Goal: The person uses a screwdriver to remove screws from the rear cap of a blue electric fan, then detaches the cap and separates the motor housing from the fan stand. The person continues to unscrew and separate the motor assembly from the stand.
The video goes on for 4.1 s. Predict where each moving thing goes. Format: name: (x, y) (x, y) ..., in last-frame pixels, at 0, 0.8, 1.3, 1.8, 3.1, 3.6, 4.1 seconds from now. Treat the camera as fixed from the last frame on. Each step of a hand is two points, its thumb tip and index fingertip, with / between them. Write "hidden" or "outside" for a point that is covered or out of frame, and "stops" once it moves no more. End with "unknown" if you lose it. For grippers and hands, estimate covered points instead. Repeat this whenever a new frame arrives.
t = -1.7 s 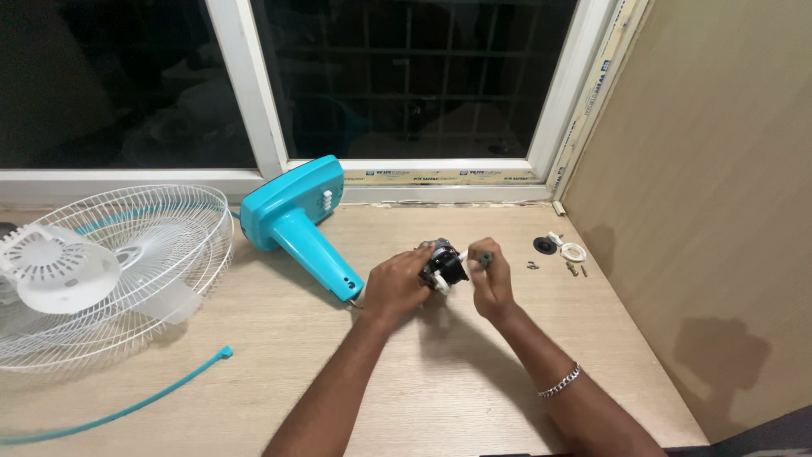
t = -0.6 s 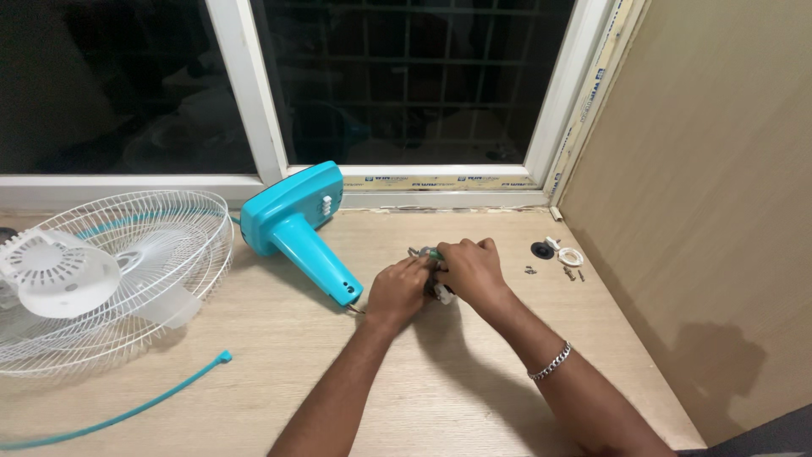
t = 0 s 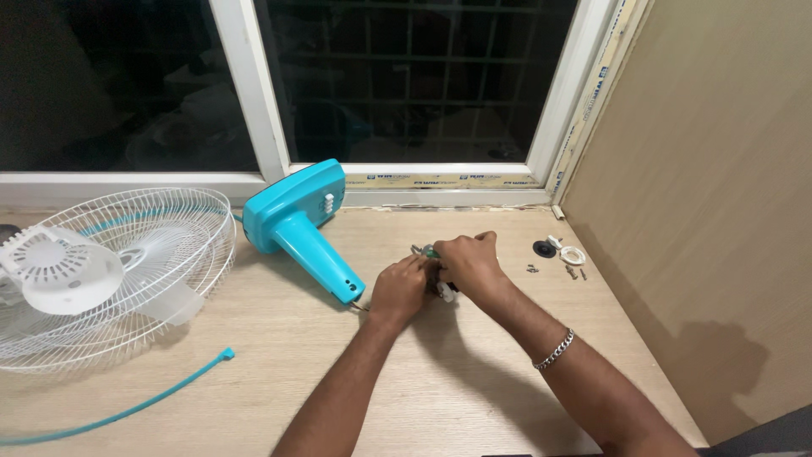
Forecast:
green-handled screwdriver: (434, 253) (473, 239) (471, 268) (464, 271) (458, 279) stops
left hand: (424, 278)/(429, 266) (421, 287)/(431, 251) stops
right hand: (445, 273)/(445, 262) (479, 233)/(473, 232) (460, 270)/(471, 263) (452, 275)/(464, 266) (445, 280)/(456, 270) stops

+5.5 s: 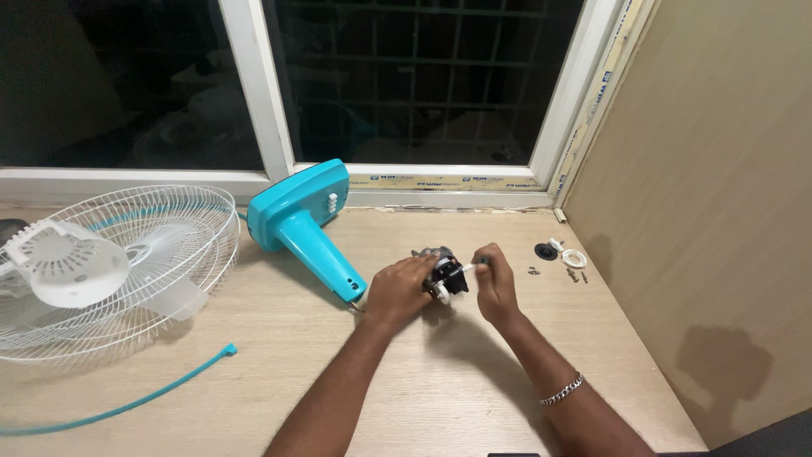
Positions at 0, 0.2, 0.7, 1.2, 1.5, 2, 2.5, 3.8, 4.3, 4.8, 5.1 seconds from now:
green-handled screwdriver: (480, 263) (464, 269) (452, 266) (448, 267) (442, 269) (441, 272) (440, 276) (553, 253) (558, 258) (584, 309) (651, 441)
right hand: (466, 263)/(471, 260) (441, 281)/(458, 270) (448, 281)/(450, 266) (448, 277)/(450, 268) (450, 284)/(456, 275) (449, 283)/(450, 276) (451, 283)/(452, 276) (535, 264)/(551, 267) (541, 263)/(554, 266) (543, 216)/(522, 225) outside/(616, 449)

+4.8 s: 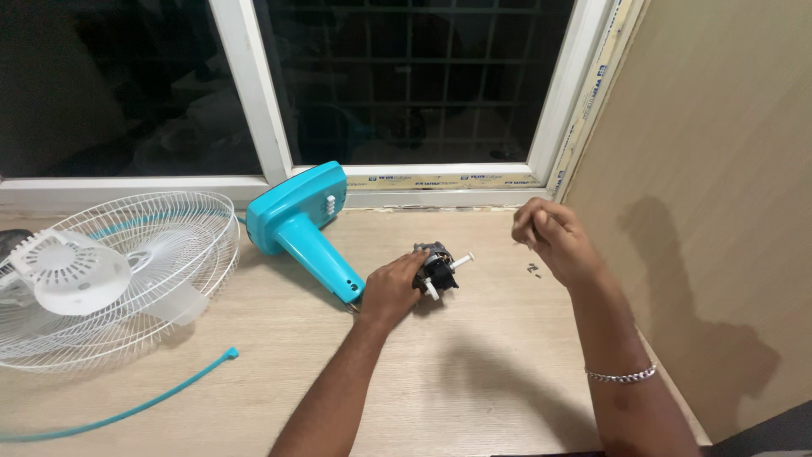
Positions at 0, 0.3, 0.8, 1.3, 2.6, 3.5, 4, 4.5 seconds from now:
green-handled screwdriver: (582, 304) (647, 434) (523, 411) (508, 347) (463, 287) (463, 295) (460, 297) (468, 294)
left hand: (414, 284)/(426, 252) (414, 283)/(425, 252) (413, 286)/(434, 257) (402, 286)/(434, 256) (418, 290)/(418, 258) (407, 284)/(419, 265) stops
right hand: (539, 212)/(519, 222) (707, 450)/(612, 442) outside outside/(665, 448) (451, 289)/(450, 272) (441, 306)/(450, 283) (439, 308)/(453, 289) (449, 300)/(455, 284)

